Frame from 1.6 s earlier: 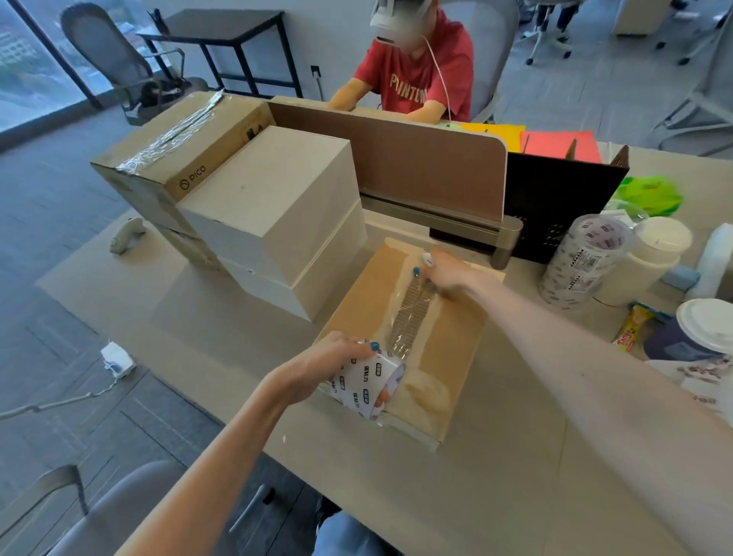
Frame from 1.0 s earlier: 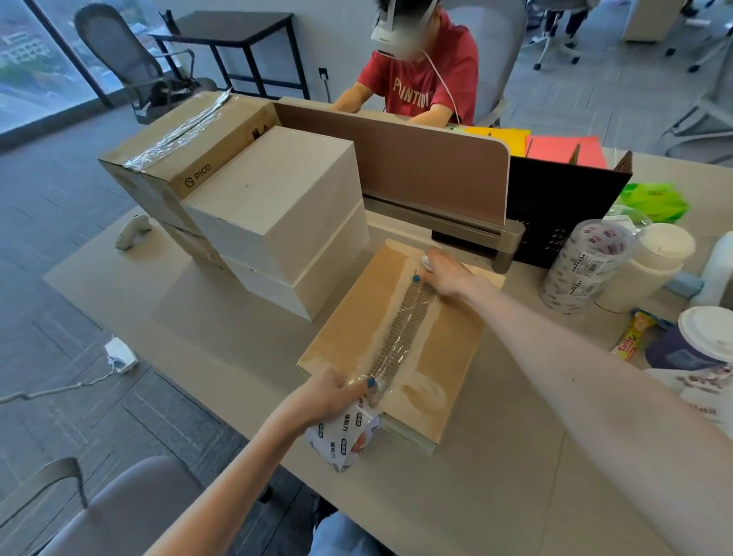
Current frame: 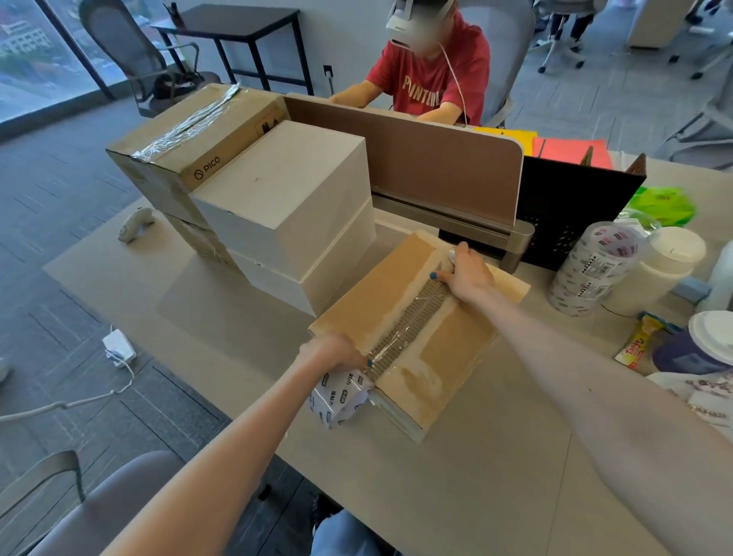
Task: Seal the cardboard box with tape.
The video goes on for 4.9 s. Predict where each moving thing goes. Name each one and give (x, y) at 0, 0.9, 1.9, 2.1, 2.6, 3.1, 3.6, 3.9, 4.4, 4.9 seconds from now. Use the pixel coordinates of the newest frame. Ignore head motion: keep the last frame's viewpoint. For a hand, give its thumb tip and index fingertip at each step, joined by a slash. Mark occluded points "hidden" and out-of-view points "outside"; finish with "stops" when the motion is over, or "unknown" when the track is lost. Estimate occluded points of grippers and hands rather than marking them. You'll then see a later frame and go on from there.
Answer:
small cardboard box with torn seam: (418, 330) (415, 322) (396, 324) (396, 326) (390, 324) (394, 321) (385, 326) (395, 323) (398, 321) (392, 326)
roll of clear packing tape: (339, 395) (326, 376) (291, 409) (295, 408) (295, 406) (302, 408) (305, 408) (301, 401) (281, 383) (277, 362)
small white oval cutter: (451, 259) (398, 304) (376, 325) (382, 326) (362, 359) (367, 356) (372, 354) (382, 334) (377, 337) (381, 329)
left hand: (366, 361)/(344, 362) (364, 330)/(349, 344) (324, 369)/(289, 385) (326, 376)/(300, 392) (321, 388)/(326, 379) (329, 385)/(330, 378) (331, 383)/(328, 376) (320, 378)/(321, 370) (302, 356)/(302, 351) (294, 326)/(307, 336)
right hand: (436, 272)/(458, 253) (391, 311)/(392, 303) (357, 342)/(358, 333) (364, 345)/(362, 337) (340, 366)/(350, 353) (346, 375)/(348, 356) (343, 361)/(357, 349) (347, 342)/(369, 325) (346, 359)/(362, 333) (358, 335)/(357, 335)

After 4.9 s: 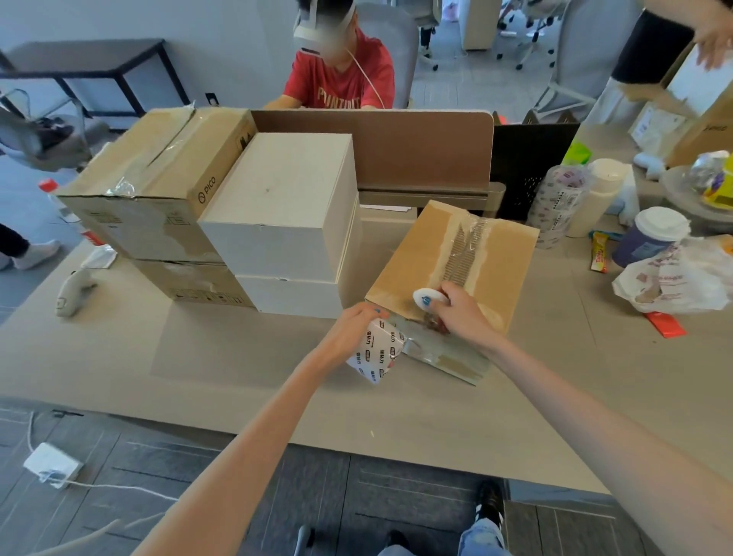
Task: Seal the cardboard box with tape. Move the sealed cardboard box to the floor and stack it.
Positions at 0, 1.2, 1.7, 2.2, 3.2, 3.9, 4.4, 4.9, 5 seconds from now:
small cardboard box with torn seam: (454, 287) (451, 287) (451, 287) (451, 287) (464, 280) (452, 280) (450, 278) (460, 233) (469, 218)
roll of clear packing tape: (376, 350) (364, 335) (316, 346) (317, 354) (319, 370) stops
small white oval cutter: (429, 299) (390, 307) (353, 356) stops
left hand: (376, 312)/(389, 318) (368, 324)/(355, 279) (336, 351)/(329, 311) (346, 357)/(333, 342) (440, 292)/(370, 303) (404, 274)/(361, 251) (401, 285)/(380, 277) (397, 245)/(363, 222) (400, 230)/(361, 203)
right hand: (432, 302)/(431, 303) (385, 310)/(382, 307) (396, 323)/(395, 320) (402, 320)/(394, 323) (476, 249)/(482, 218) (492, 243)/(511, 237) (495, 255)/(495, 243) (514, 217)/(512, 200) (527, 201)/(525, 181)

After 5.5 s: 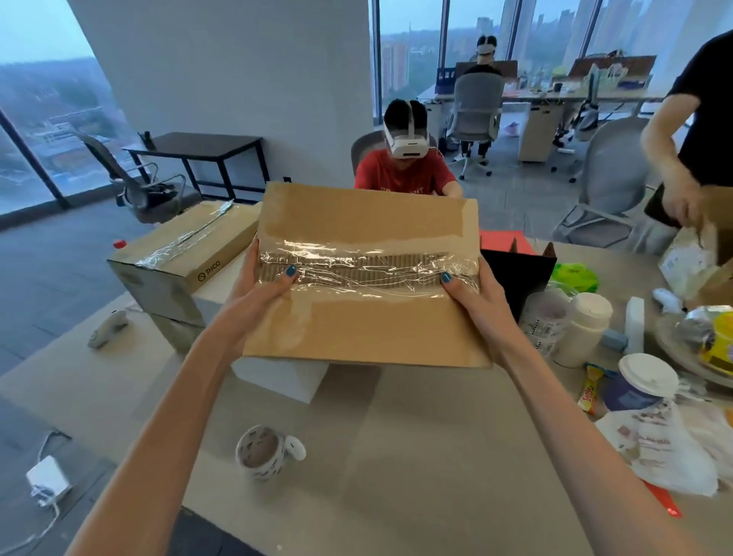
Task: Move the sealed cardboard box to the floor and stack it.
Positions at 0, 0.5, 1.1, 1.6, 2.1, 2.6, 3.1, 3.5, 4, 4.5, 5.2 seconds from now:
small cardboard box with torn seam: (369, 276) (163, 212) (39, 173) outside outside outside outside outside (31, 236) (101, 294) (137, 355)
left hand: (295, 274)/(261, 234) (104, 211)/(90, 175) outside outside outside outside outside outside (36, 232)/(48, 218) (107, 284)/(123, 272) (150, 341)/(166, 329)
right hand: (445, 277)/(455, 249) (263, 209)/(276, 186) (129, 164)/(142, 145) (51, 146)/(66, 128) (16, 151)/(35, 138) (29, 172)/(45, 160) outside/(19, 190) (15, 221)/(38, 213) (65, 255)/(85, 250) (121, 316)/(132, 313) (146, 374)/(158, 373)

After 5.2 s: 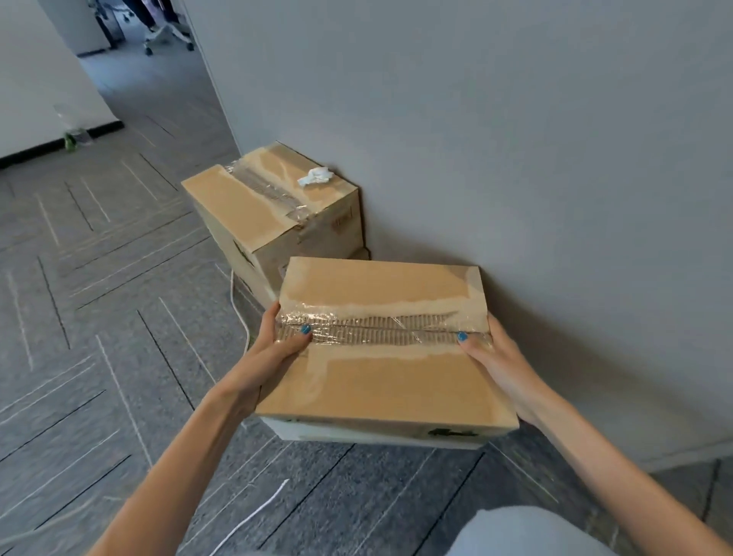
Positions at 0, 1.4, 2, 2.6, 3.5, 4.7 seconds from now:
small cardboard box with torn seam: (386, 347) (399, 379) (392, 365) (381, 354) (387, 253) (387, 253)
left hand: (312, 339)/(284, 296) (351, 327)/(342, 326) (368, 335)/(365, 303) (358, 327)/(360, 299) (279, 172)/(286, 180) unknown
right hand: (460, 336)/(465, 306) (460, 374)/(480, 381) (447, 366)/(468, 374) (429, 352)/(445, 376) (338, 115)/(333, 124) unknown

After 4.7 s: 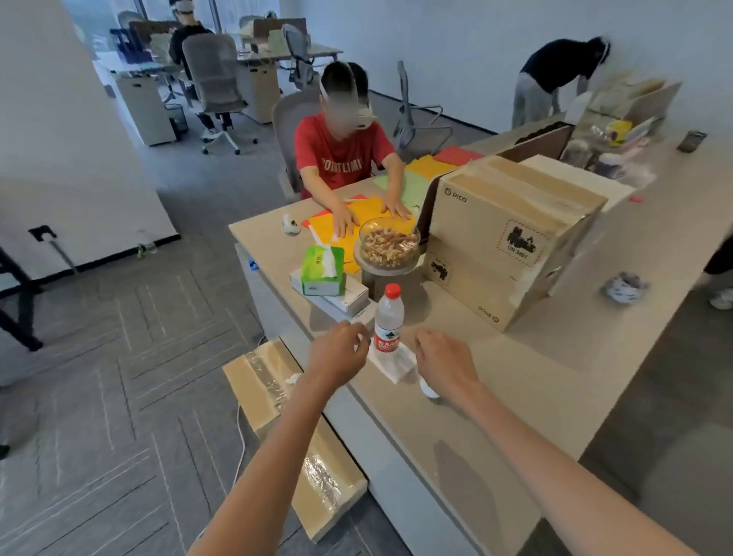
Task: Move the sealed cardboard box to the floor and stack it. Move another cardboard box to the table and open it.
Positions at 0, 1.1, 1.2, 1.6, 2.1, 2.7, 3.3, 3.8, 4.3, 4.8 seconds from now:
brown PICO cardboard box: (515, 224) (515, 224) (515, 224) (514, 215) (534, 193) (596, 105) (669, 99) (625, 174) (606, 217) (611, 215)
left hand: (366, 337)/(369, 334) (564, 204)/(546, 208) (551, 192)/(529, 194) (544, 202)/(500, 192) (558, 183)/(515, 162) (622, 106)/(596, 69) (712, 102)/(691, 71) (655, 171)/(630, 153) (644, 215)/(612, 204) (666, 222)/(634, 207)
right hand: (427, 345)/(422, 348) (619, 209)/(610, 215) (605, 191)/(598, 191) (563, 192)/(567, 177) (587, 171)/(597, 153) (658, 89)/(673, 68) (721, 93)/(731, 78) (671, 163)/(679, 151) (649, 203)/(651, 191) (662, 215)/(642, 194)

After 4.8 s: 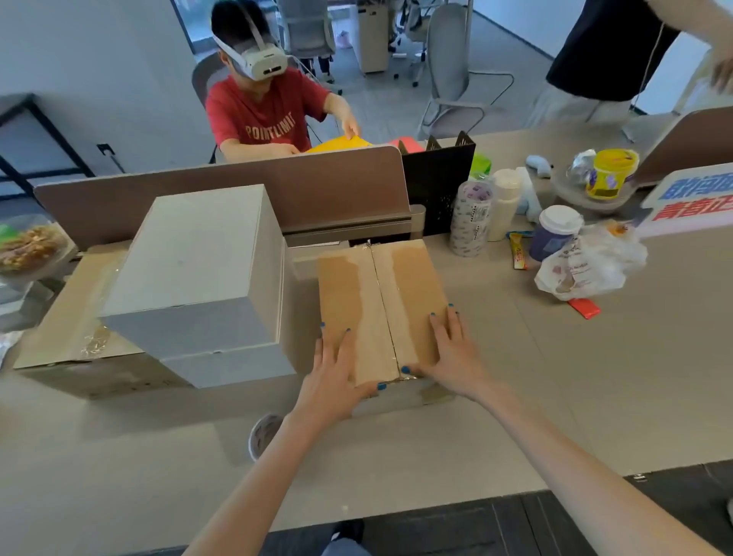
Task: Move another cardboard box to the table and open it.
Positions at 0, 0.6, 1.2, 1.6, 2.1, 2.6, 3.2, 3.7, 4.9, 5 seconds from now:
brown PICO cardboard box: (384, 321) (404, 334) (399, 316) (403, 309) (404, 313) (402, 310) (403, 312) (411, 316) (419, 359) (418, 356)
left hand: (380, 381)/(350, 327) (376, 357)/(351, 306) (332, 335)/(327, 305) (329, 329)/(310, 311) (359, 348)/(336, 317) (367, 333)/(367, 296) (386, 318)/(378, 310) (387, 317)/(383, 332) (401, 398)/(393, 395) (397, 386)/(392, 384)
right hand: (403, 365)/(435, 311) (457, 345)/(452, 314) (471, 315)/(471, 288) (469, 327)/(472, 299) (466, 335)/(477, 305) (443, 328)/(443, 282) (422, 290)/(426, 297) (438, 314)/(436, 312) (441, 393)/(449, 394) (437, 382)/(444, 384)

